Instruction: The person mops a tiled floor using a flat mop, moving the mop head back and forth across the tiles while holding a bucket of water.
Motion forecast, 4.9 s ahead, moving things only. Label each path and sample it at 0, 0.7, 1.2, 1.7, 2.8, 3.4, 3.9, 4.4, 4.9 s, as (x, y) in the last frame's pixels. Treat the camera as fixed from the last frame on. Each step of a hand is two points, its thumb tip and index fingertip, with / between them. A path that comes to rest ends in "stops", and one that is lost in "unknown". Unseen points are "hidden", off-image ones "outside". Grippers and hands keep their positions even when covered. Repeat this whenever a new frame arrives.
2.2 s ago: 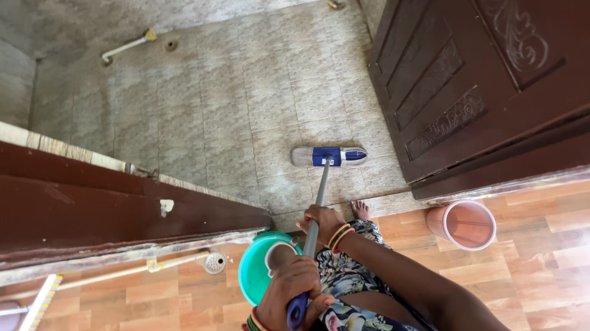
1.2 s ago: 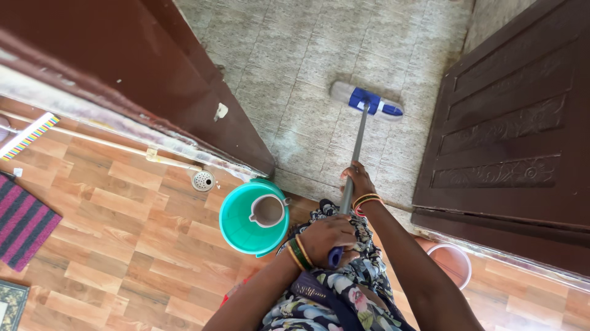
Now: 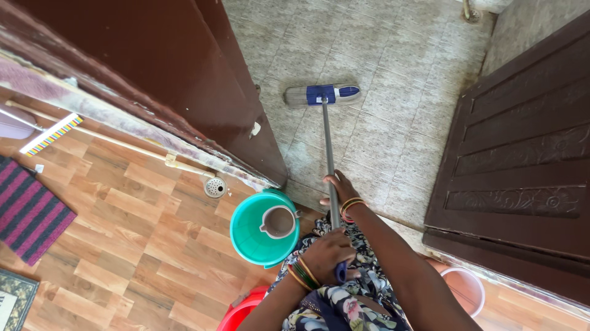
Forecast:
flat mop with blue head and grey handle: (329, 156) (333, 166) (326, 142) (316, 147) (311, 170) (324, 200) (367, 199) (396, 175) (368, 212)
left hand: (358, 273)/(345, 260) (373, 302)/(373, 291) (337, 228)/(333, 223) (323, 251)/(306, 244) (265, 274)/(266, 272) (225, 278)/(222, 283) (303, 314)/(287, 304) (346, 246)/(346, 246) (280, 284)/(275, 279)
right hand: (322, 202)/(324, 180) (318, 195)/(324, 193) (316, 190)/(318, 168) (313, 186)/(306, 173) (291, 201)/(291, 193) (283, 224)/(291, 219) (321, 214)/(326, 217) (357, 198)/(361, 189) (311, 228)/(323, 223)

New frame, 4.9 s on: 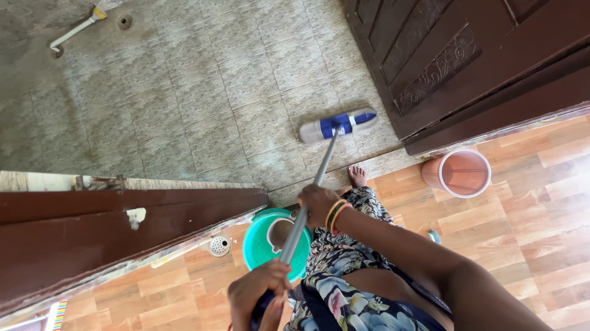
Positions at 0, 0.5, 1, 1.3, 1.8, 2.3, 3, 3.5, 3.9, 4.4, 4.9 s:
flat mop with blue head and grey handle: (321, 172) (319, 200) (273, 229) (268, 229) (327, 202) (331, 185) (260, 150) (254, 141) (256, 172) (256, 162) (247, 93)
left hand: (281, 294)/(278, 291) outside outside outside outside (267, 310)/(275, 311) (312, 241)/(307, 243) (310, 199)/(304, 202) (318, 248)/(307, 257) (304, 235)/(299, 238) (303, 146)/(298, 145)
right hand: (299, 217)/(305, 205) (291, 239)/(299, 232) (258, 280)/(266, 273) (251, 274)/(256, 267) (304, 233)/(305, 227) (309, 215)/(318, 213) (276, 185)/(276, 180) (292, 181)/(273, 172) (285, 213)/(279, 204) (276, 204)/(281, 195) (274, 143)/(279, 134)

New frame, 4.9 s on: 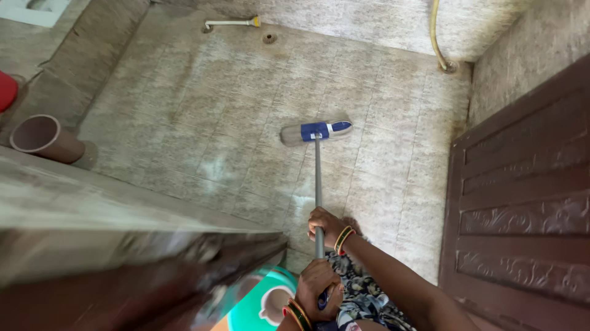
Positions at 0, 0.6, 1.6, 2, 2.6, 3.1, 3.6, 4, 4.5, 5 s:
flat mop with blue head and grey handle: (318, 188) (328, 137) (306, 240) (300, 197) (275, 136) (274, 153) (245, 202) (230, 194) (242, 207) (260, 250)
left hand: (337, 289)/(334, 285) (366, 204)/(360, 206) (349, 322)/(349, 322) (339, 252)/(339, 249) (312, 159)/(310, 156) (315, 186)/(314, 182) (268, 233)/(263, 235) (268, 218)/(266, 220) (279, 231)/(279, 236) (301, 306)/(304, 308)
right hand: (309, 235)/(318, 232) (333, 184)/(330, 180) (314, 276)/(312, 275) (312, 226)/(310, 227) (292, 171)/(287, 161) (293, 198)/(290, 187) (265, 253)/(263, 246) (265, 227)/(259, 221) (286, 237)/(275, 237) (298, 288)/(300, 274)

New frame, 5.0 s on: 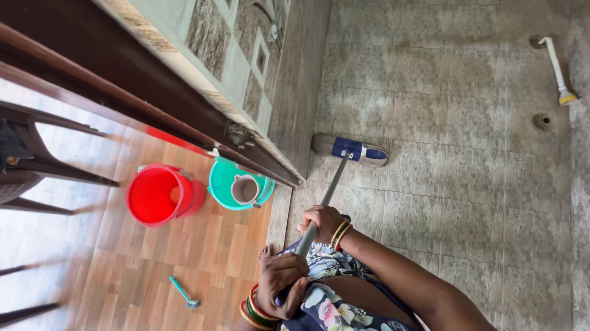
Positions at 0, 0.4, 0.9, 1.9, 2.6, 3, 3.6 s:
flat mop with blue head and grey handle: (331, 189) (325, 167) (324, 197) (324, 190) (315, 237) (324, 188) (310, 240)
left hand: (306, 276)/(303, 277) (301, 245)/(301, 244) (300, 273)/(297, 275) (300, 277)/(296, 274) outside (291, 268)/(287, 270) outside
right hand: (299, 227)/(312, 226) (314, 208)/(309, 197) (308, 233)/(315, 226) (312, 220)/(311, 216) (283, 252)/(293, 264) (297, 210)/(305, 216) (287, 263)/(294, 264)

